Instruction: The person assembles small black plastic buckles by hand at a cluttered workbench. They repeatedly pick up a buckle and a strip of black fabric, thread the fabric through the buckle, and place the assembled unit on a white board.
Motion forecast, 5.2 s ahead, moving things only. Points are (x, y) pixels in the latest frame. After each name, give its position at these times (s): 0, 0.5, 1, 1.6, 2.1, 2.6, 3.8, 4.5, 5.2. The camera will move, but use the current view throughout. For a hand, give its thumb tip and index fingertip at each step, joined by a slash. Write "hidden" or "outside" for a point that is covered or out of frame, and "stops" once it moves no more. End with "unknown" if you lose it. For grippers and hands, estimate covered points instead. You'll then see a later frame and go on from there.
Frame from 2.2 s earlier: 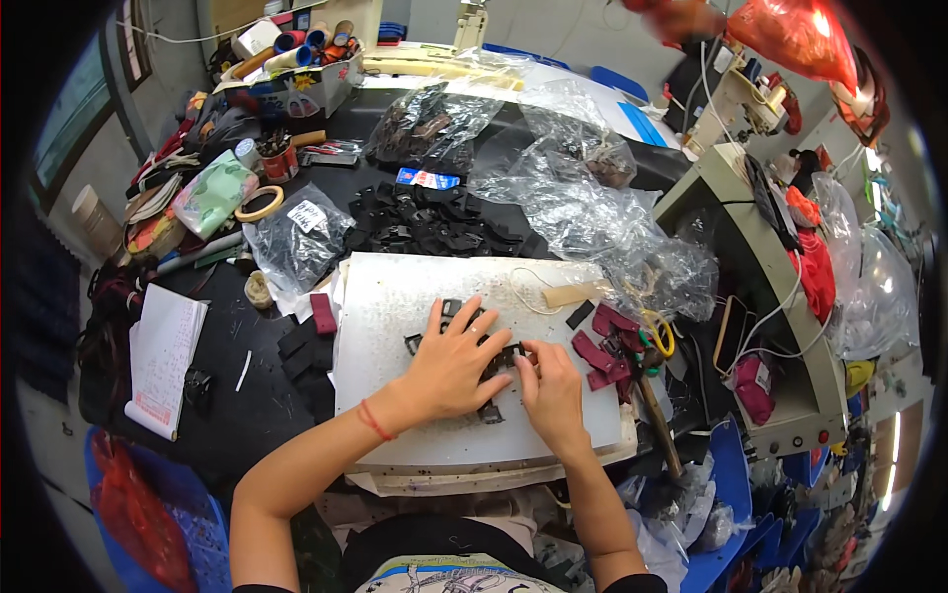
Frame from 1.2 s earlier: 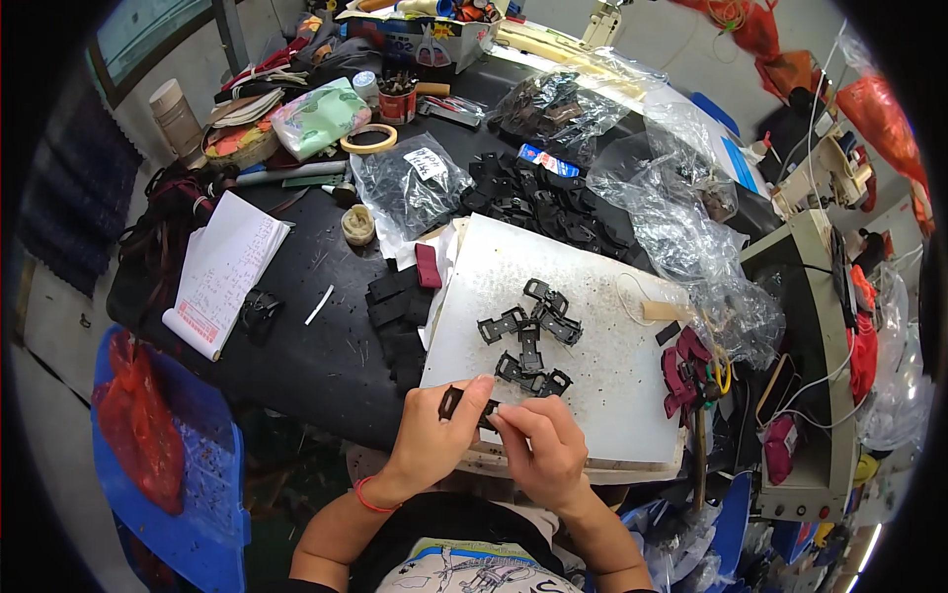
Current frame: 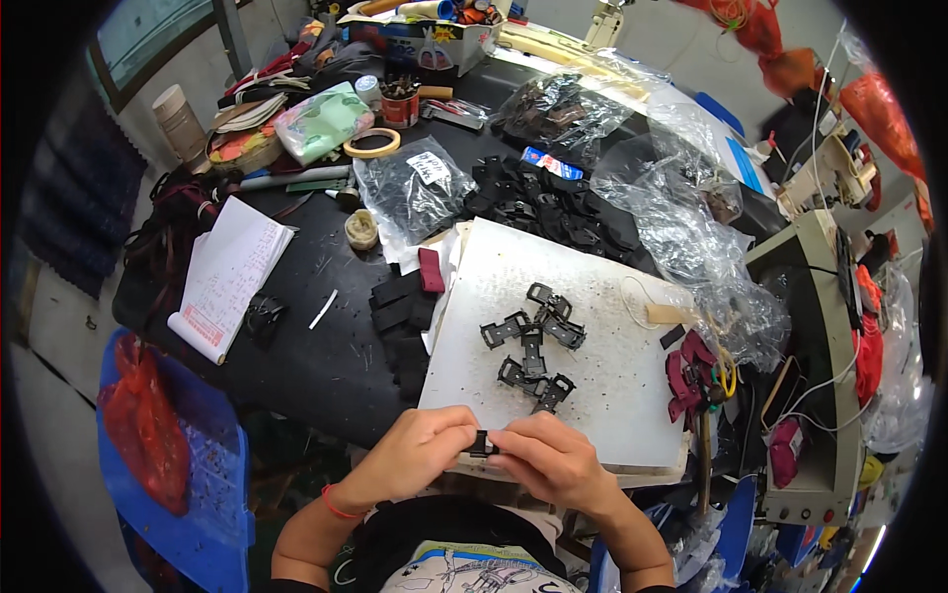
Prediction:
black plastic buckle: (476, 442) (526, 419) (495, 390) (509, 375) (515, 406) (507, 414) hidden hidden hidden
maroon fabric strip: (431, 270) (428, 268) (492, 362) (509, 381) (514, 398) (508, 405) (509, 406) (494, 404) (477, 403)
left hand: (467, 430)/(471, 447) (431, 244)/(414, 227) (472, 356)/(484, 342) (497, 395)/(507, 370) (493, 423)/(497, 385) (499, 429)/(511, 391) (510, 421)/(515, 414) (490, 413)/(488, 395) (465, 402)/(472, 384)
right hand: (495, 459)/(496, 433) (513, 438)/(523, 425) (500, 404)/(506, 386) (510, 392)/(525, 371) (532, 412)/(556, 382) (514, 423)/(526, 407) (522, 414)/(521, 397) (511, 394)/(518, 377) (484, 422)/(496, 415)

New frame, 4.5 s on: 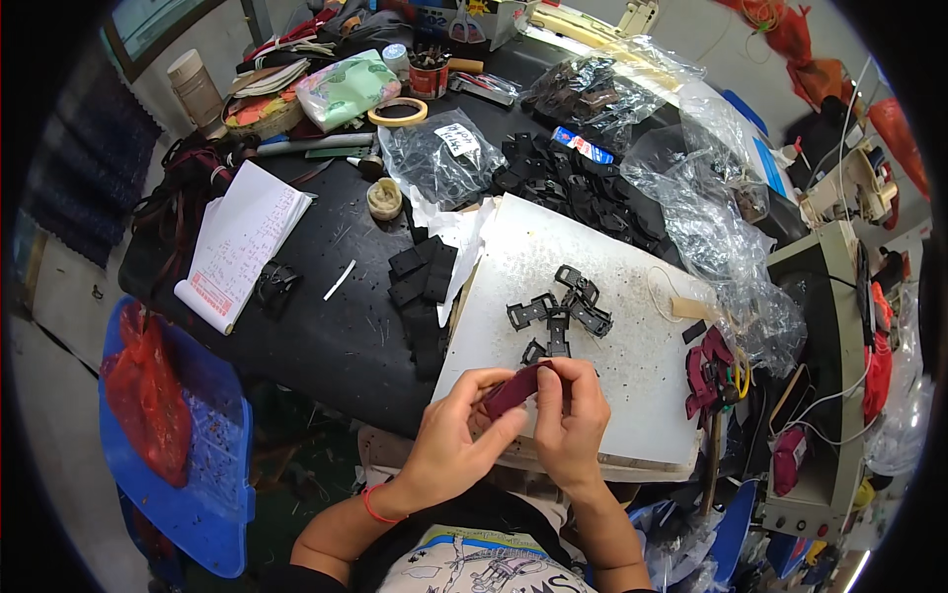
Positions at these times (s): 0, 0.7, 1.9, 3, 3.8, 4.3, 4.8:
maroon fabric strip: (517, 388) (499, 387) (478, 413) (626, 382) (683, 373) stops
black plastic buckle: (587, 372) (587, 372) (587, 372) (587, 372) (614, 388) (514, 406) (538, 391)
left hand: (512, 398)/(511, 379) (487, 385)/(495, 366) (500, 414)/(491, 392) (525, 397)/(522, 355) (557, 405)/(555, 375) (512, 387)/(497, 410) (522, 384)/(528, 372)
right hand: (534, 379)/(542, 362) (504, 407)/(517, 400) (507, 401)/(511, 394) (650, 382)/(646, 383) (600, 394)/(600, 378) (529, 427)/(546, 399) (521, 419)/(539, 403)

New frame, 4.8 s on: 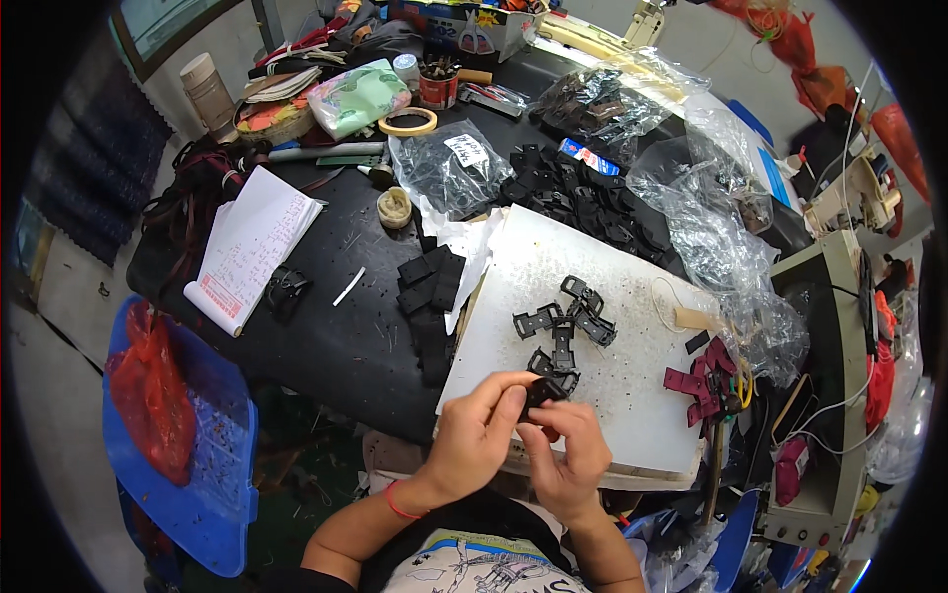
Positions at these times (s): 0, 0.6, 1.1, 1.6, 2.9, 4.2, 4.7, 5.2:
black plastic buckle: (539, 396) (517, 408) (499, 412) (572, 381) (558, 387) (525, 398) (526, 399) hidden
black fabric strip: (416, 268) (416, 268) (416, 268) (445, 260) (534, 400) (522, 393) (527, 393) (512, 387)
left hand: (525, 392)/(531, 380) (505, 399)/(497, 399) (487, 390)/(482, 399) (454, 272)/(443, 242) (521, 415)/(536, 381) (519, 417)/(529, 368) (520, 422)/(519, 379) (503, 401)/(512, 373)
right hand: (523, 425)/(541, 410) (530, 407)/(536, 388) (515, 430)/(523, 406) (558, 407)/(572, 392) (559, 406)/(586, 375) (531, 407)/(541, 391) (532, 397)/(545, 390) (537, 413)/(537, 389)

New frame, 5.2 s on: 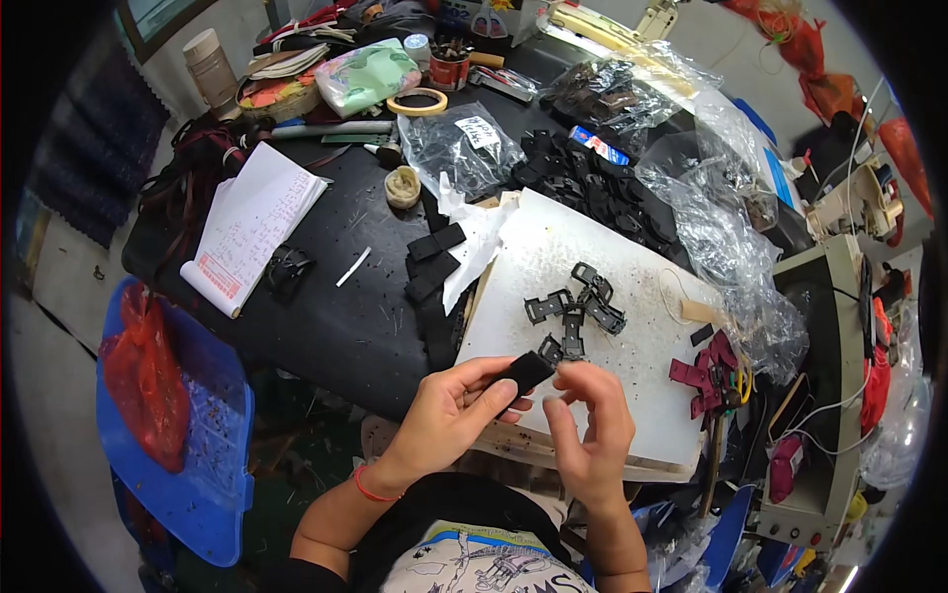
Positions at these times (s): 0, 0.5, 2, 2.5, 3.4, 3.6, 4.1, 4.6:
black plastic buckle: hidden hidden hidden (535, 416) (581, 280) hidden hidden hidden
black fabric strip: (524, 374) (523, 389) (532, 392) (543, 409) (565, 281) hidden hidden hidden
black plastic buckle: (604, 313) (604, 313) (604, 313) (604, 313) (604, 313) (604, 313) (554, 386) (516, 387)
left hand: (512, 388)/(521, 360) (521, 407)/(521, 399) (507, 409)/(522, 376) (511, 412)/(531, 396) (502, 363)/(491, 307) (498, 377)/(503, 346) (545, 381)/(536, 377) (510, 367)/(500, 413)
right hand: (546, 400)/(548, 376) (535, 399)/(536, 380) (543, 385)/(553, 391) (545, 409)/(552, 388) (602, 288)/(595, 270) (616, 302)/(632, 282) (573, 368)/(576, 355) (533, 411)/(539, 383)

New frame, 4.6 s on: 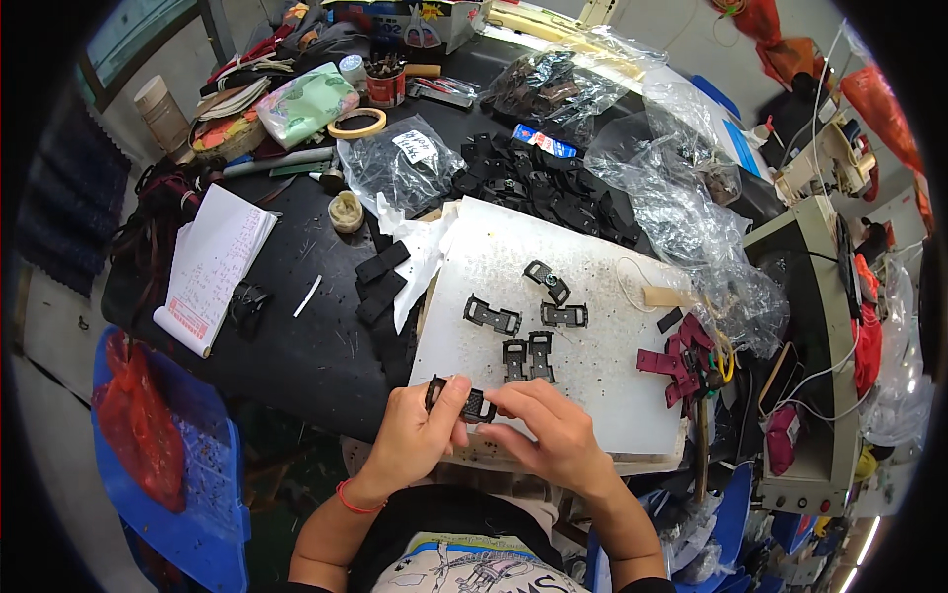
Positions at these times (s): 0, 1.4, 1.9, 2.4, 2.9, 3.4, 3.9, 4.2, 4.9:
black plastic buckle: (461, 400) (476, 398) (480, 401) (455, 389) (503, 394) (478, 408) (476, 401) (443, 410) (462, 432)
black fabric strip: (382, 262) (382, 262) (386, 304) (455, 376) (486, 405) (480, 396) (480, 392) (453, 368) (469, 394)
left hand: (462, 379)/(460, 424) (398, 303)/(401, 300) (391, 314)/(393, 294) (436, 376)/(453, 359) (478, 427)/(488, 387) (465, 411)/(484, 378) (477, 425)/(473, 372) (448, 390)/(461, 366) (470, 406)/(476, 397)
right hand: (491, 421)/(491, 393) (506, 410)/(515, 395) (486, 416)/(491, 397) (469, 391)/(476, 370) (507, 407)/(531, 373) (489, 423)/(501, 404) (486, 407)/(499, 390) (484, 418)/(470, 403) (485, 390)/(479, 389)

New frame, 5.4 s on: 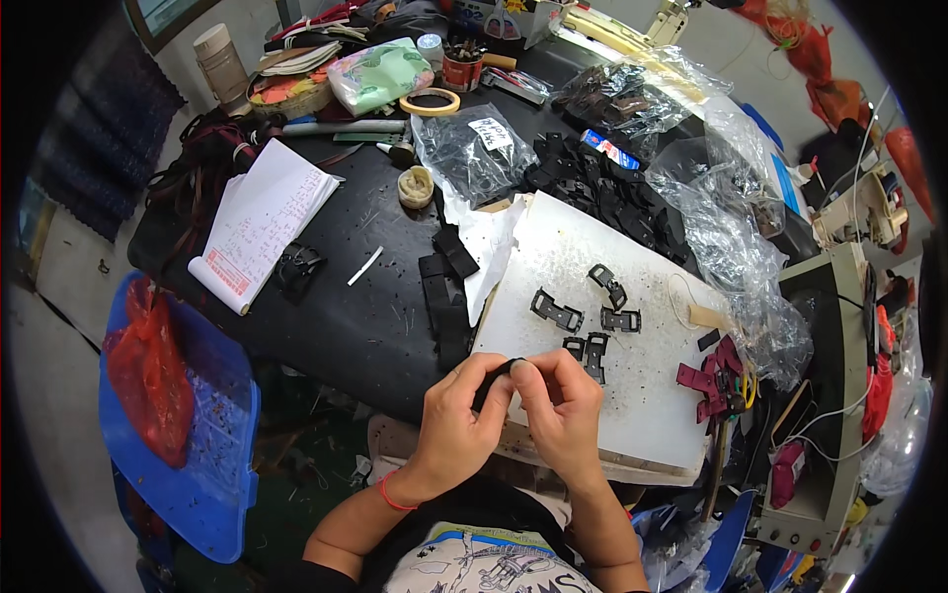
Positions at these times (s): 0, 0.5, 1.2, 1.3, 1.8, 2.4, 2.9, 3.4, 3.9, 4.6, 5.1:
black fabric strip: (496, 377) (515, 386) (518, 394) (520, 391) (522, 392) (525, 394) hidden hidden hidden hidden hidden
black plastic buckle: (621, 320) (621, 320) (621, 320) (621, 320) (621, 320) (621, 320) (621, 320) (582, 352) (491, 375) (499, 385) (489, 429)
left hand: (508, 375)/(506, 368) (507, 412)/(514, 365) (505, 404)/(522, 372) (508, 405)/(526, 376) (510, 410)/(524, 371) (520, 413)/(532, 388) (525, 367)/(513, 310) (556, 374)/(554, 355) (474, 348)/(477, 356) (493, 378)/(499, 390) (481, 411)/(489, 437)
right hand: (517, 369)/(520, 369) (536, 362)/(543, 371) (533, 377)/(551, 392) (536, 379)/(552, 384) (551, 405)/(541, 374) (557, 400)/(542, 392) (626, 252)/(634, 242) (606, 355)/(605, 346) (519, 406)/(531, 368) (514, 385)/(523, 371) (511, 449)/(516, 424)

